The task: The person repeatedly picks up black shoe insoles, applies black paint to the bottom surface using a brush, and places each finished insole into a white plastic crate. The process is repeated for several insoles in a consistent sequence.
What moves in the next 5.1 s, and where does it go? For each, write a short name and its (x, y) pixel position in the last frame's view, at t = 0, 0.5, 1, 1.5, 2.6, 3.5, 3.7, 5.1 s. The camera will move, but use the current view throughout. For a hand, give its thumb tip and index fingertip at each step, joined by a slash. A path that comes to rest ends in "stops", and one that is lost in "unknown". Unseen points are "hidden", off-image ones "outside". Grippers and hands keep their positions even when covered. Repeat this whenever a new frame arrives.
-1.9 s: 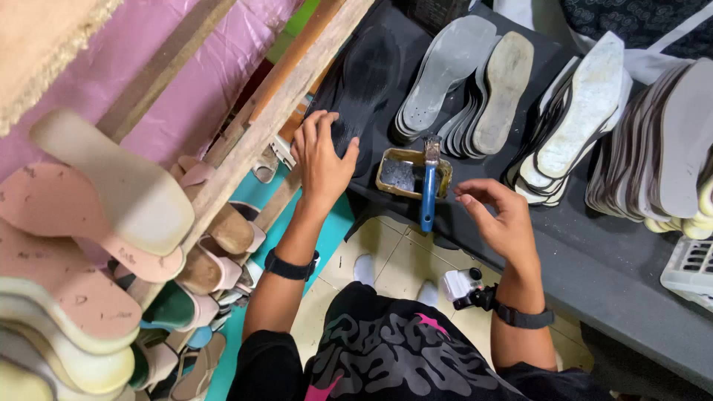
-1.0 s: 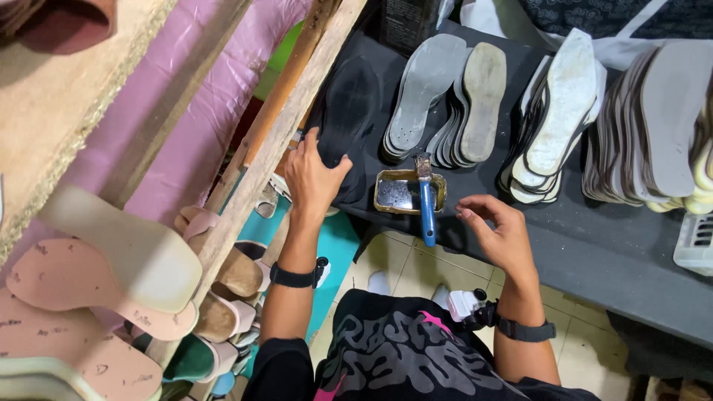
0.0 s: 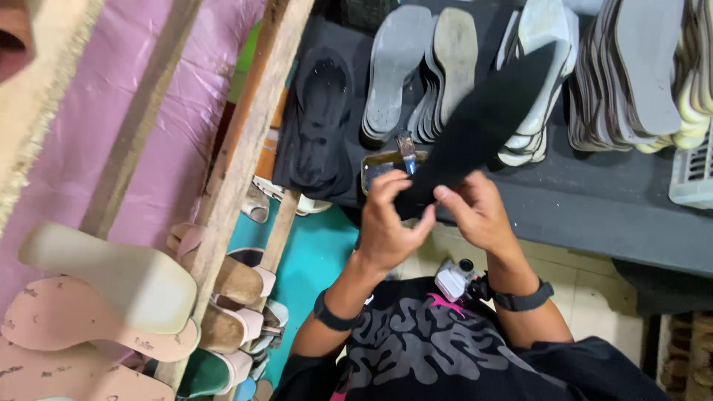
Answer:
black insole: (477, 128) (386, 183) (339, 207) (327, 210) (400, 196) (520, 241) (527, 254) (564, 285)
blue-handled paintbrush: (409, 159) (409, 159) (404, 179) (426, 179) (422, 241) (589, 248) (594, 248) (641, 284)
left hand: (432, 206)/(403, 181) (375, 173)/(406, 158) (308, 189)/(343, 168) (286, 198)/(331, 173) (374, 169)/(421, 160) (501, 203)/(548, 209) (517, 215)/(550, 219) (559, 240)/(582, 243)
right hand: (440, 197)/(439, 183) (396, 234)/(404, 224) (421, 223)/(393, 194) (411, 195)/(408, 182) (421, 256)/(424, 245) (619, 269)/(638, 266) (644, 266)/(672, 263) (680, 323)/(705, 307)

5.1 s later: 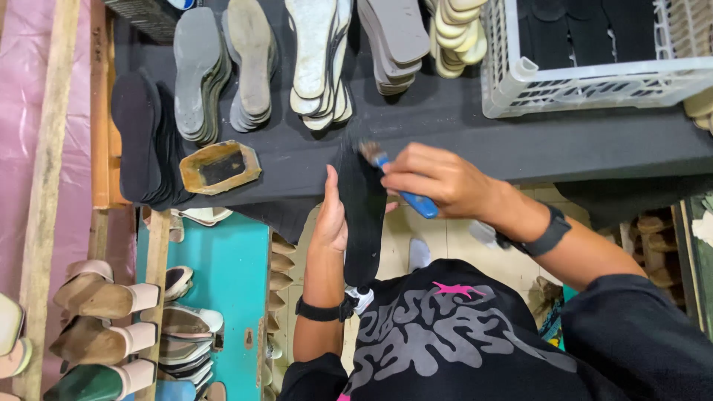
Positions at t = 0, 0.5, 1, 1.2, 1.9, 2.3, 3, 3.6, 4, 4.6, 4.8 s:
black insole: (362, 206) (363, 190) (345, 176) (341, 150) (343, 135) (325, 137) (253, 123) (202, 121) (207, 131) stops
blue-handled paintbrush: (397, 179) (397, 159) (403, 175) (390, 198) (385, 234) (377, 201) (319, 231) (247, 197) (203, 212) (204, 220) (216, 246)
left hand: (328, 166)/(373, 160) (325, 159)/(375, 154) (300, 145)/(362, 133) (297, 124)/(349, 106) (302, 92)/(358, 87) (278, 95)/(338, 84) (194, 74)/(241, 65) (142, 76)/(208, 63) (165, 88)/(218, 90) (164, 76)/(219, 74) (164, 79)/(216, 72)
right hand: (395, 205)/(388, 183) (396, 173)/(390, 158) (395, 183)/(393, 174) (390, 207)/(385, 198) (381, 241)/(377, 233) (380, 204)/(372, 198) (313, 235)/(308, 231) (244, 204)/(244, 193) (209, 221)/(193, 215) (206, 232)/(193, 224) (216, 257)/(205, 248)

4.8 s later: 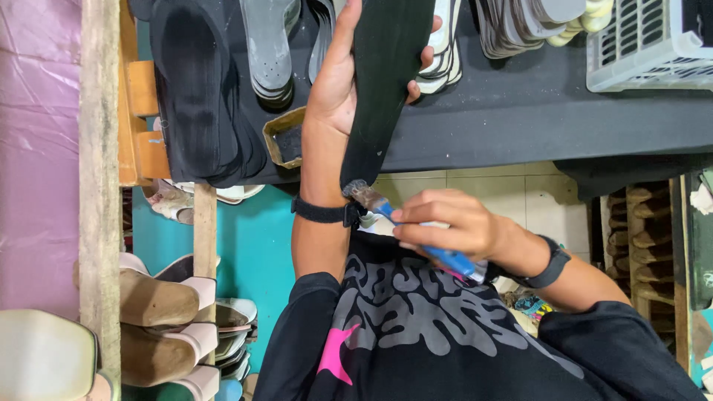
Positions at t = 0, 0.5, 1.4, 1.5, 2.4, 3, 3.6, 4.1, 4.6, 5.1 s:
black insole: (385, 78) (391, 83) (395, 109) (403, 119) (416, 163) (471, 172) (481, 178) (428, 165) (294, 147) (246, 148)
blue-handled paintbrush: (410, 228) (420, 203) (450, 172) (458, 154) (484, 154) (534, 199) (562, 229) (532, 200) (446, 147) (329, 125)
left hand: (350, 1)/(418, 3) (359, 12)/(425, 26) (365, 58)/(424, 61) (374, 71)/(431, 79) (401, 121)/(439, 127) (426, 125)/(491, 129) (452, 136)/(496, 127) (374, 132)/(438, 106) (215, 122)/(288, 85) (175, 116)/(238, 87)
right hand: (404, 242)/(401, 231) (415, 211)/(416, 200) (439, 178)/(446, 170) (454, 161)/(457, 150) (481, 155)/(493, 148) (538, 216)/(551, 202) (568, 237)/(578, 226) (538, 204)/(548, 199) (428, 173)/(431, 167) (342, 152)/(316, 133)

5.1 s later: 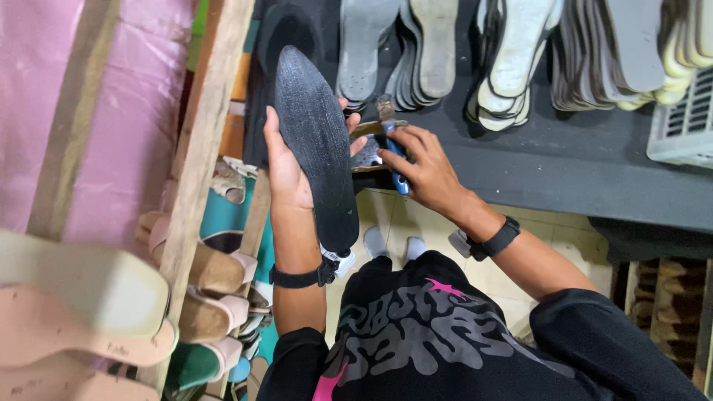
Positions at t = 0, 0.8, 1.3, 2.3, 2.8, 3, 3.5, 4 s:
black insole: (319, 150) (481, 170) (680, 213) outside outside outside outside outside
blue-handled paintbrush: (393, 145) (342, 144) stops
left hand: (266, 108)/(327, 95) (477, 107)/(528, 117) outside outside (711, 20)/(699, 24) outside outside outside
right hand: (399, 172)/(382, 150) (573, 183)/(578, 167) (709, 235)/outside outside outside outside outside outside

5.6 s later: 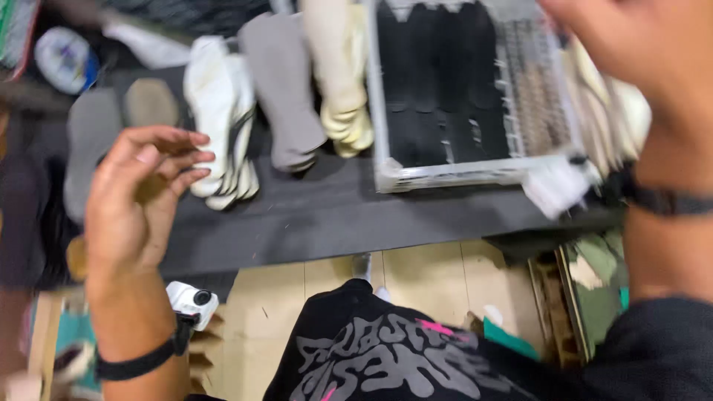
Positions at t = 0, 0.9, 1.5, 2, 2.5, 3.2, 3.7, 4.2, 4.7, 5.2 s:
black insole: (19, 221) (19, 221) (41, 217) (35, 218) (45, 214) (19, 266) (24, 269) (30, 274) (35, 273) (61, 272)
blue-handled paintbrush: hidden (88, 259) (88, 259) (88, 259) (98, 242) (56, 250) (69, 267) (75, 259) (70, 261) outside
left hand: (154, 154)/(178, 138) (2, 319)/(8, 314) (41, 244)/(4, 241) (37, 240)/outside (34, 250)/(22, 245) (14, 298)/outside outside/(11, 254) outside/(16, 257) outside/(19, 252) outside/(53, 241)
right hand: (537, 36)/(546, 36) (223, 239)/(223, 229) (150, 246)/(156, 237) (126, 252)/(134, 241) (142, 272)/(95, 248) (80, 259)/(67, 257) (83, 268)/(76, 262) (88, 257)/(89, 252) (83, 257)/(80, 256) outside

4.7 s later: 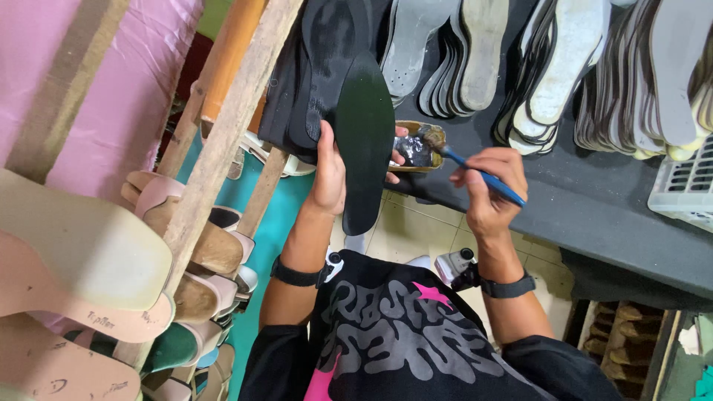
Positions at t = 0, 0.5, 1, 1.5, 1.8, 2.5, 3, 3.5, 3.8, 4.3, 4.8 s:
black insole: (363, 143) (423, 163) (457, 167) (464, 172) (453, 176) (441, 177) (457, 174) (442, 178) (448, 178) (493, 200) (549, 227)
blue-handled paintbrush: (472, 167) (564, 165) (511, 197) (544, 168) (477, 229) (488, 219) (534, 188) (517, 230) (492, 197) (565, 219) (602, 280)
left hand: (326, 120)/(390, 118) (396, 127)/(445, 130) (427, 125)/(472, 141) (406, 121)/(478, 148) (394, 118)/(466, 140) (405, 123)/(460, 133) (421, 120)/(470, 135) (410, 122)/(458, 129) (421, 123)/(468, 138) (463, 138)/(510, 149) (523, 169)/(560, 175)
right hand: (465, 165)/(464, 162) (558, 166)/(558, 154) (495, 205)/(512, 196) (521, 175)/(542, 168) (467, 245)/(473, 234) (480, 237)/(484, 222) (518, 205)/(530, 191) (497, 235)/(509, 228) (478, 211)/(490, 201) (553, 220)/(553, 214) (588, 284)/(611, 280)

